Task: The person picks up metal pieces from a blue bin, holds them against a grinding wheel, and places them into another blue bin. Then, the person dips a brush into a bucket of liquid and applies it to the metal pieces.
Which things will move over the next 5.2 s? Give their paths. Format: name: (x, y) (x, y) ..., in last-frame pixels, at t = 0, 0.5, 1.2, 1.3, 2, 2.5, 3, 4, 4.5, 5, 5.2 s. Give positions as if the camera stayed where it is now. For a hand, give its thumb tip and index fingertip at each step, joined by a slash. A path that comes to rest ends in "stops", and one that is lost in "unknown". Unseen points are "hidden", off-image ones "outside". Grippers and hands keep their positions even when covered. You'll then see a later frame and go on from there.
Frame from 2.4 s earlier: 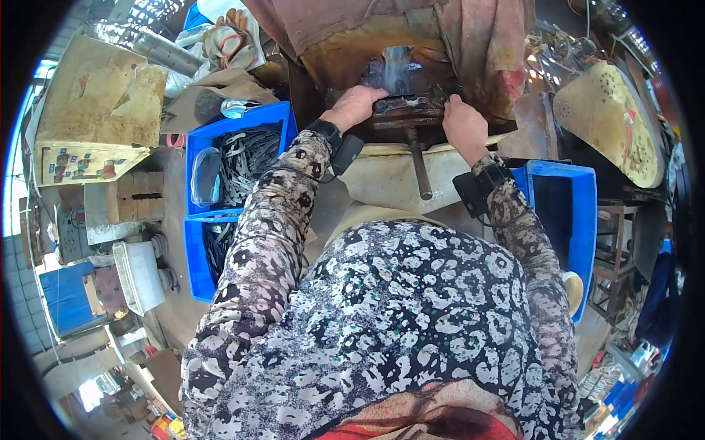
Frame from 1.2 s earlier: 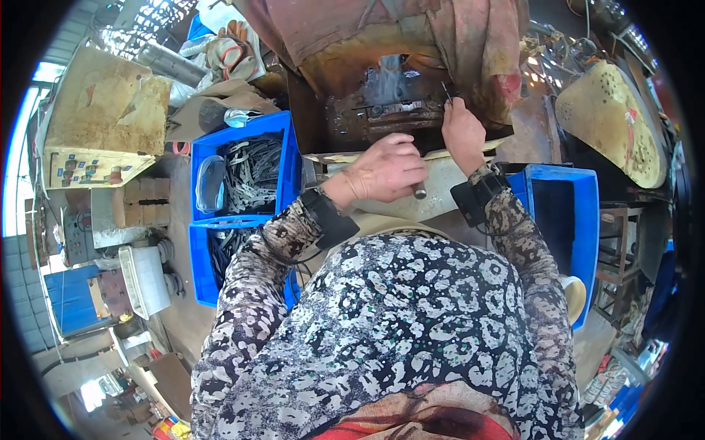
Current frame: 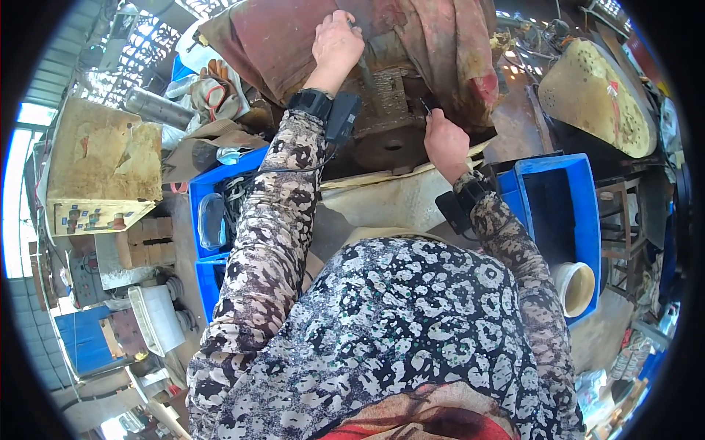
hinged metal clamp jig with lever handle: (371, 86) (370, 88) (370, 90) (369, 89) (395, 89) stops
bunch of dark metal strips: (426, 108) (425, 109) (425, 110) (425, 107) (447, 114) (454, 114) (446, 116) (448, 119) (443, 113) (442, 36) (406, 6)
flat dark metal strip: hidden hidden hidden hidden hidden hidden (269, 277) (249, 238) (321, 166) (357, 125) (360, 124)
left hand: (359, 30)/(350, 20) (355, 33)/(344, 17) (350, 36)/(337, 21) (340, 48)/(333, 35) (247, 246)/(246, 242) (290, 282)/(285, 281) (270, 274)/(269, 275) (239, 241)/(248, 233) (324, 159)/(326, 149) (357, 129)/(357, 122) (357, 133)/(358, 126)
right hand: (429, 119)/(436, 122) (429, 122)/(435, 125) (427, 123)/(434, 126) (426, 122)/(434, 123) (445, 123)/(453, 120) (453, 125)/(462, 120) (445, 126)/(454, 122) (447, 131)/(441, 128) (443, 127)/(439, 125) (435, 48)/(441, 54) (398, 14)/(411, 15)

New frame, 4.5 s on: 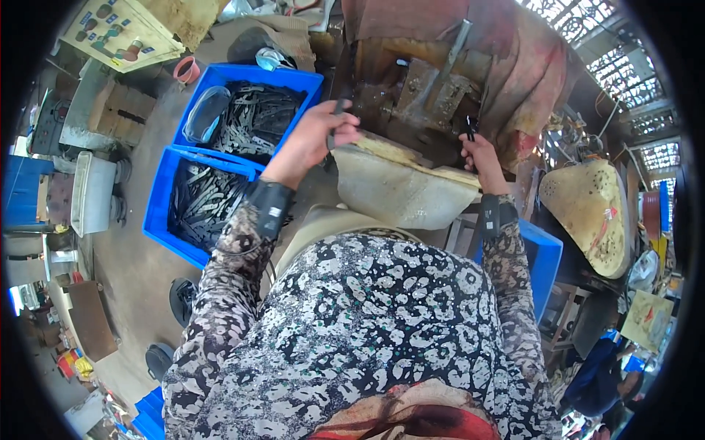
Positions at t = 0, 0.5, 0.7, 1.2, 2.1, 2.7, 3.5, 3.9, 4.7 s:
hinged metal clamp jig with lever handle: (439, 84) (439, 84) (439, 84) (448, 90) (449, 93) (441, 94) (439, 133) (428, 148) (426, 154)
bunch of dark metal strips: (470, 131) (522, 75) (514, 32) (486, 21) (474, 6) (467, 2) (438, 177) (408, 217) (460, 136)
flat dark metal strip: (335, 121) (390, 97) (395, 99) (409, 115) (392, 103) (385, 98) (392, 65) (387, 92) (391, 91)
left hand: (343, 116)/(349, 105) (388, 101)/(392, 95) (387, 106)/(392, 99) (393, 122)/(398, 114) (365, 123)/(383, 102) (361, 117)/(381, 106) (369, 95)/(390, 77) (381, 108)/(382, 106) (418, 126)/(417, 125)
right hand: (464, 143)/(460, 139) (509, 79)/(508, 86) (504, 33)/(510, 40) (481, 23)/(493, 29) (476, 20)/(486, 32) (468, 13)/(477, 23) (437, 182)/(440, 163) (415, 224)/(412, 210) (468, 120)/(456, 120)

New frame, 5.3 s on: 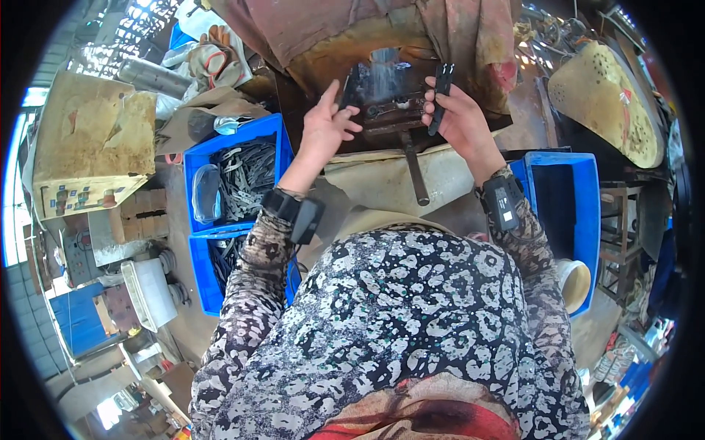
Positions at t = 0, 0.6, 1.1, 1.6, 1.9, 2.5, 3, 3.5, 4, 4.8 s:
hinged metal clamp jig with lever handle: (404, 132) (404, 132) (404, 132) (401, 132) (399, 125) (386, 66) (386, 64) (380, 63) stops
bunch of dark metal strips: (441, 97) (456, 93) (454, 95) (452, 90) (447, 90) (441, 86) (439, 89) (431, 90) (423, 92) (410, 88)
flat dark metal strip: (349, 90) (382, 104) (385, 109) (387, 105) (387, 105) hidden hidden hidden hidden hidden
left hand: (347, 114)/(343, 86) (360, 110)/(374, 102) (349, 116)/(369, 108) (405, 182)/(424, 173) (403, 176)/(417, 171) (374, 14)/(368, 4) (365, 8)/outside (403, 96)/(403, 93) (417, 95)/(416, 97) (379, 106)/(381, 107)
right hand: (441, 92)/(429, 81) (457, 104)/(453, 106) (448, 105)/(449, 106) (449, 102)/(446, 91) (447, 103)/(443, 90) (444, 102)/(444, 86) (440, 104)/(444, 95) (440, 100)/(439, 97) (432, 96)/(428, 94) (415, 105)/(412, 95)

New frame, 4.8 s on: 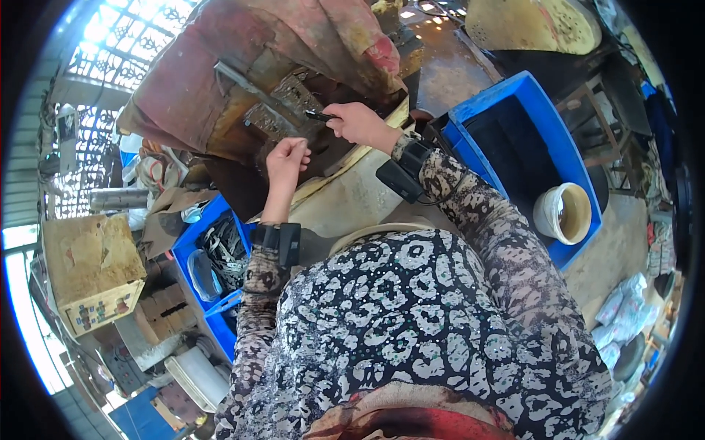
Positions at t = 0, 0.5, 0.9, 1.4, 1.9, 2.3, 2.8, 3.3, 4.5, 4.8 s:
bunch of dark metal strips: (319, 115) (347, 108) (358, 101) (360, 101) (365, 99) (362, 100) (353, 106) (360, 97) (357, 88) (265, 22)
flat dark metal strip: hidden hidden hidden hidden hidden hidden (295, 330) (268, 308) (270, 154) (281, 152)
left hand: (302, 145)/(305, 145) (233, 228)/(234, 225) (265, 298)/(266, 297) (279, 298)/(276, 295) (276, 295)/(274, 293) (283, 304)/(278, 303) (297, 334)/(288, 329) (256, 309)/(258, 307) (285, 179)/(282, 166) (286, 172)/(284, 168)
right hand: (330, 127)/(326, 120) (353, 116)/(356, 108) (363, 106)/(363, 99) (365, 105)/(367, 96) (369, 103)/(370, 95) (366, 105)/(368, 96) (358, 110)/(359, 100) (366, 101)/(367, 94) (358, 101)/(369, 92) (260, 35)/(274, 20)

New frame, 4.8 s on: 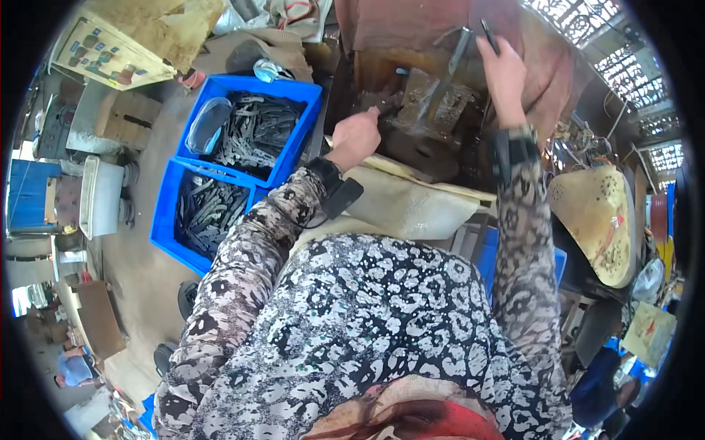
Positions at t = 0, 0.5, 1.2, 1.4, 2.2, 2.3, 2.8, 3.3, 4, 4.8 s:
hinged metal clamp jig with lever handle: (439, 91) (442, 87) (455, 94) (445, 90) hidden hidden hidden (434, 92) (431, 96) (440, 99)
bunch of dark metal strips: (489, 37) (469, 19) (485, 27) (474, 24) hidden hidden hidden hidden (453, 23) (466, 51)
flat dark metal strip: (386, 108) (380, 107) (394, 121) (389, 114) hidden hidden hidden hidden (382, 120) (390, 96)
left hand: (374, 124)/(374, 119) (373, 130)/(374, 124) (378, 139)/(380, 131) (376, 130)/(378, 125) (383, 134)/(387, 131) (383, 131)/(388, 129) (380, 133)/(383, 132) (372, 145)/(380, 135) (365, 136)/(376, 128) (371, 106)/(385, 93)
right hand: (480, 40)/(491, 41) (463, 21)/(472, 21) (471, 27)/(478, 26) (463, 23)/(470, 23) (454, 26)/(462, 26) (453, 24)/(462, 24) (450, 24)/(458, 24) (461, 36)/(455, 27) (448, 29)/(456, 33) (458, 57)/(465, 57)

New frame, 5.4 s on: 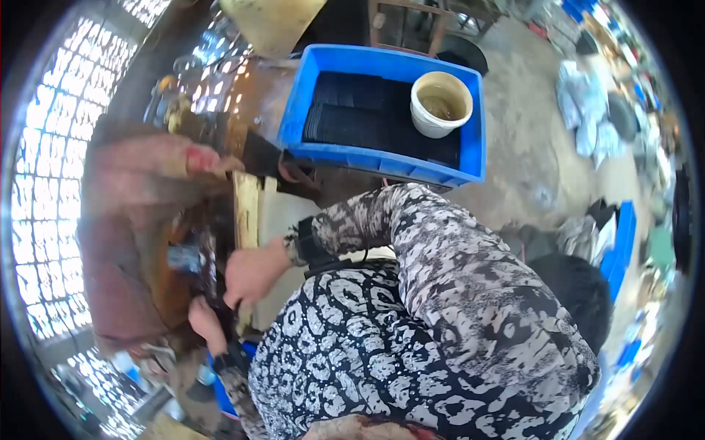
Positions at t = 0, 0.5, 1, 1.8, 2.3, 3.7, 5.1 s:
hinged metal clamp jig with lever handle: (224, 264) (229, 264) (225, 282) (218, 277) (218, 277) (220, 268) (160, 315)
bunch of dark metal strips: (188, 281) (254, 309) (250, 319) (209, 220) (203, 225) (259, 295) (109, 286)
flat dark metal strip: (202, 287) (212, 288) (206, 279) (194, 259) hidden (217, 269) hidden
left hand: (202, 298)/(203, 299) (214, 295)/(214, 299) (221, 306)/(223, 308) (208, 276)/(211, 278) (218, 265)/(213, 255) (216, 291)/(216, 274) (239, 337)/(223, 328)
right hand: (248, 309)/(241, 304) (268, 302)/(262, 301) (270, 313)/(258, 316) (209, 229)/(203, 226) (200, 232)/(196, 229) (277, 306)/(259, 298) (121, 305)/(128, 287)

